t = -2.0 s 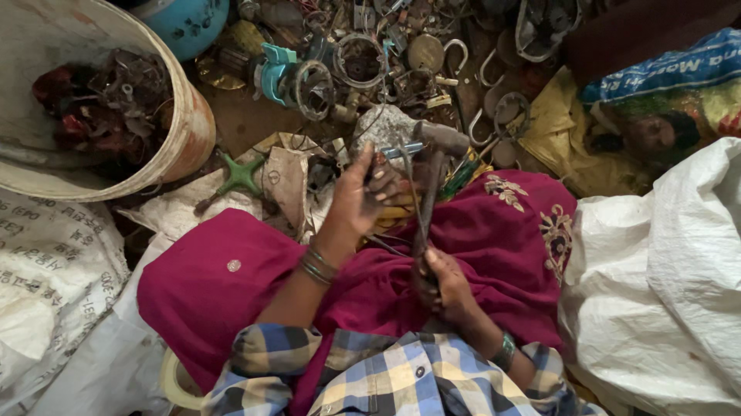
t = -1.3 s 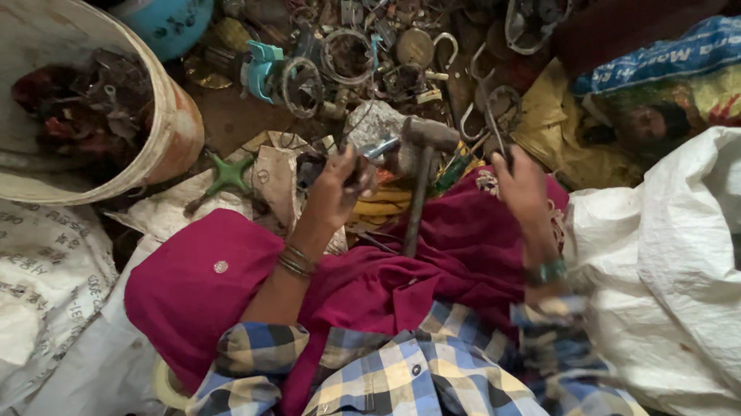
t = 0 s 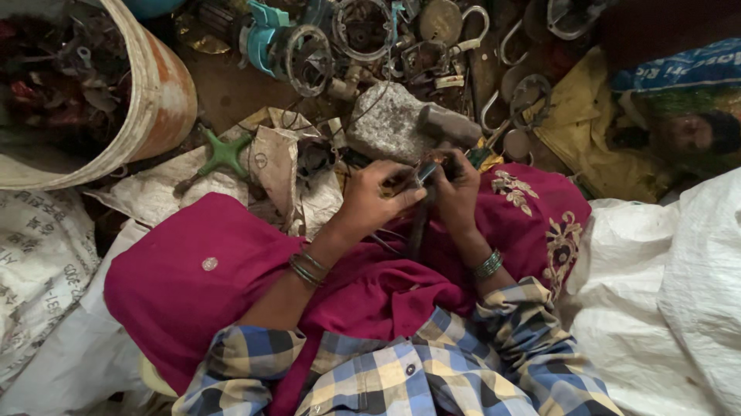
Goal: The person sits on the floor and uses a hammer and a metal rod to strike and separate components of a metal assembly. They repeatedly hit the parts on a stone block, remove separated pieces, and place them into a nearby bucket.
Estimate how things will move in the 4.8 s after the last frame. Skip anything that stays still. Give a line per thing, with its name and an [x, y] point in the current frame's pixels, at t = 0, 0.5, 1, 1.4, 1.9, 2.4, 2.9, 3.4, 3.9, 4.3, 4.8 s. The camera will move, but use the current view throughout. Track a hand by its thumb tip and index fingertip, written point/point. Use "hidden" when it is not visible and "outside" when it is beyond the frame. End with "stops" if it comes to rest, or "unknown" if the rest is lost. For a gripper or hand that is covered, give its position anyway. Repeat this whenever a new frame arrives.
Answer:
bluish steel motor core: [421, 176] [410, 190] [400, 177] [390, 170] [402, 171] [404, 171] [390, 162] [370, 153] [358, 149] hidden hidden
copper wire coils: [433, 162] [424, 171] [421, 166] [416, 161] [428, 163] [431, 164] [419, 160] [440, 162] [470, 158] [443, 161] [403, 166]
left hand: [423, 193]/[413, 172] [407, 181]/[402, 166] [400, 174]/[404, 164] [404, 176]/[393, 155] [391, 162]/[386, 154] [393, 166]/[401, 156] [406, 167]/[399, 150] [355, 127]/[372, 139] [371, 159]/[361, 108] [435, 236]/[453, 180] [388, 151]/[404, 147]
right hand: [432, 163]/[432, 156] [424, 170]/[424, 159] [422, 164]/[427, 161] [415, 164]/[424, 162] [423, 164]/[420, 162] [424, 164]/[429, 165] [424, 163]/[431, 160] [445, 154]/[440, 156] [460, 148]/[458, 139] [422, 174]/[417, 156] [428, 171]/[422, 159]

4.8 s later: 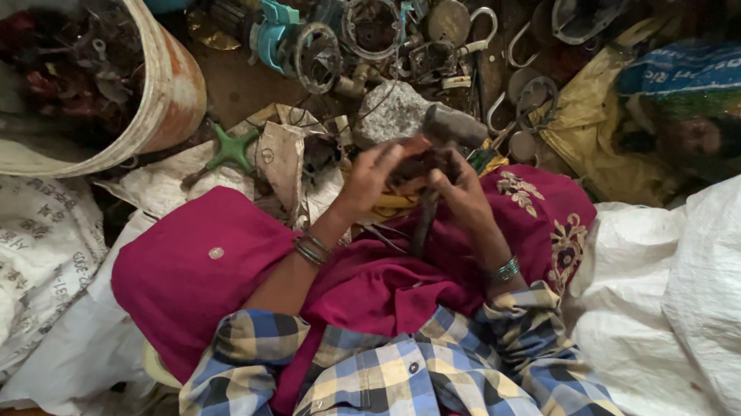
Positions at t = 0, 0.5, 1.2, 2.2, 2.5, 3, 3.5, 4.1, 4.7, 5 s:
copper wire coils: [411, 165] [412, 176] [424, 216] [490, 132] [465, 151] [438, 158] [443, 145] [196, 88] hidden hidden
small black knob with wire: hidden hidden hidden hidden hidden hidden [471, 156] [502, 167] [481, 111] [411, 61]
left hand: [397, 150]/[412, 147] [403, 144]/[412, 139] [430, 190]/[427, 169] [432, 183]/[437, 173] [432, 181]/[423, 178] [420, 154]/[432, 136] [432, 174]/[437, 153] [173, 73]/[172, 50] [309, 87]/[268, 51] [305, 85]/[277, 59]
right hand: [436, 172]/[430, 159] [439, 175]/[436, 147] [450, 216]/[439, 196] [509, 142]/[495, 114] [477, 152]/[471, 134] [462, 158]/[453, 141] [460, 152]/[457, 130] [490, 161]/[495, 135] [471, 115]/[469, 98] [398, 78]/[406, 51]

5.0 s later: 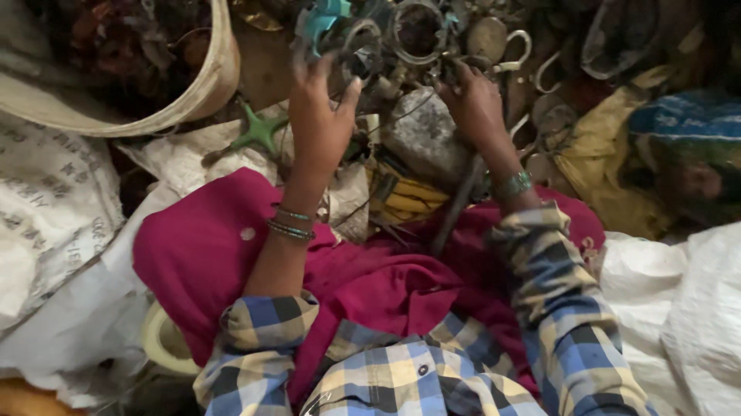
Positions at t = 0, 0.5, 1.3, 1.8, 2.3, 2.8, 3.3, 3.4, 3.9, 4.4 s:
heavy hammer: [475, 169] [475, 169] [475, 169] [475, 169] [470, 173] [478, 171] [582, 196] [613, 204] [513, 170] [495, 156]
small black knob with wire: [456, 73] [459, 79] [559, 141] [479, 218] hidden hidden hidden hidden hidden hidden
dark metal motor frame with posts: hidden hidden hidden [416, 115] [432, 129] [426, 130] [423, 134] [424, 133] stops
left hand: [357, 80]/[334, 50] [367, 108]/[367, 90] [384, 125]/[380, 128] [426, 137]/[408, 93] [425, 161]/[454, 116] [443, 160]/[435, 105] [434, 160]/[436, 104] [435, 159]/[434, 101] [437, 155]/[431, 99] [434, 152]/[432, 99]
right hand: [441, 87]/[453, 62] [450, 83]/[449, 70] [536, 133]/[540, 122] [466, 225]/[479, 201] [453, 203]/[442, 202] [459, 199]/[459, 202] [510, 230]/[532, 221] [519, 230]/[550, 220] [480, 215]/[492, 201] [470, 201]/[493, 185]

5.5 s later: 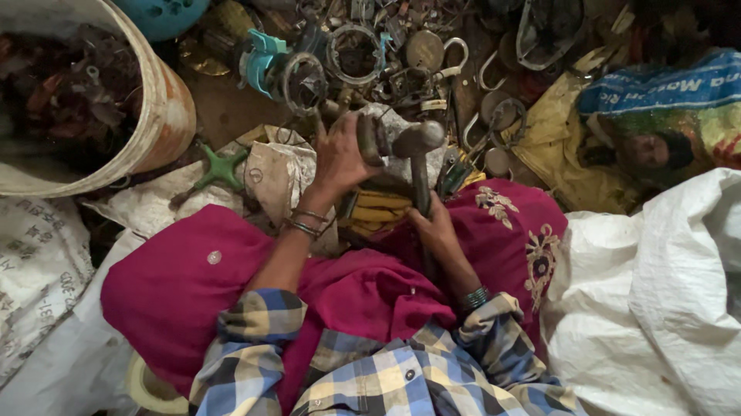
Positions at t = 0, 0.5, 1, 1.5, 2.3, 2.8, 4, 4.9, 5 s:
heavy hammer: [419, 168] [420, 165] [487, 200] [456, 183] [487, 175] [417, 169] [431, 172] stops
dark metal motor frame with posts: [367, 140] [369, 137] [368, 133] [374, 137] [378, 137] [374, 147] [367, 173] [420, 159] [429, 157]
grey-brown stator block: [380, 138] [382, 136] [376, 131] [385, 136] [388, 136] [383, 146] [361, 136] [398, 129] [405, 132]
left hand: [386, 166]/[360, 111] [390, 167]/[364, 107] [380, 158]/[362, 103] [389, 160]/[370, 106] [395, 162]/[375, 103] [395, 166]/[368, 107] [356, 167]/[342, 114] [377, 144]/[369, 117] [379, 149]/[372, 123]
right hand: [409, 208]/[415, 196] [410, 209]/[414, 194] [437, 231]/[454, 217] [433, 232]/[444, 217] [451, 232]/[463, 216] [413, 223]/[418, 208] [364, 185]/[384, 156] [409, 162]/[411, 152] [421, 157]/[422, 150]

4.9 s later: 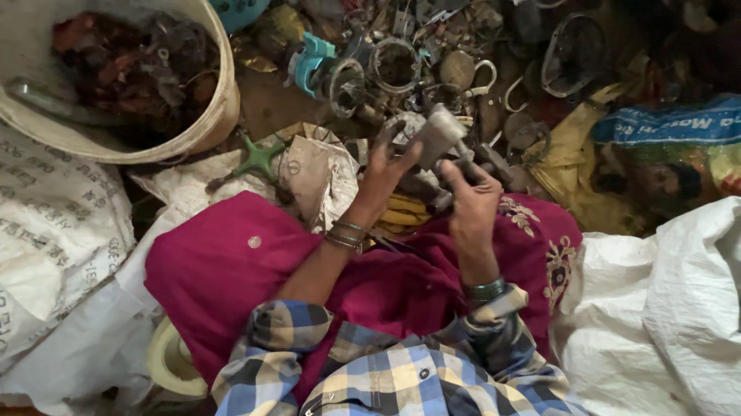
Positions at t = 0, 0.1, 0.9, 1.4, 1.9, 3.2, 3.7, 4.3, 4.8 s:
dark metal motor frame with posts: [455, 165] [464, 164] [404, 173] [420, 179] [432, 199] [468, 196] [566, 220] [545, 211] [521, 188]
grey-brown stator block: [438, 135] [444, 140] [394, 141] [400, 131] [400, 131] [429, 155] [365, 112] outside hidden
left hand: [417, 147]/[409, 123] [418, 152]/[410, 129] [385, 125]/[372, 109] [381, 159]/[392, 113] [383, 136]/[390, 112] [410, 139]/[430, 145] [351, 110]/[362, 107] outside outside
right hand: [447, 166]/[448, 157] [457, 163]/[459, 157] [408, 172]/[404, 169] [435, 174]/[434, 169] [430, 201]/[429, 196] [482, 196]/[472, 179] [584, 214]/[567, 201] [568, 194]/[557, 194] [550, 169]/[535, 166]

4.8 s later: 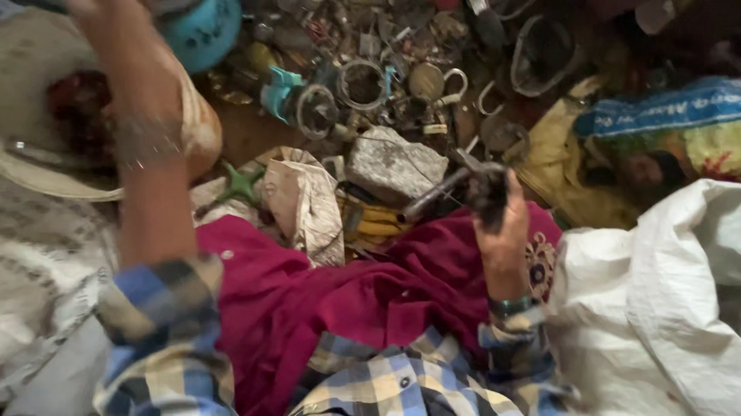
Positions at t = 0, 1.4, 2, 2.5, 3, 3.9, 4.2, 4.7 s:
dark metal motor frame with posts: [487, 193] [508, 173] [597, 171] [456, 128] [470, 131] [542, 127] [465, 161] [458, 159]
left hand: outside [396, 188]/[396, 180] [372, 177]/[369, 166] [432, 227]/[428, 222] [404, 192]/[388, 162] [295, 163]/[288, 155] [418, 175]/[417, 131] [401, 183]/[406, 176]
right hand: [513, 172]/[498, 170] [546, 175]/[531, 172] [643, 176]/[626, 164] [474, 99]/[470, 111] [493, 107]/[482, 116] [569, 115]/[557, 113] [485, 136]/[470, 143] [485, 135]/[469, 147]

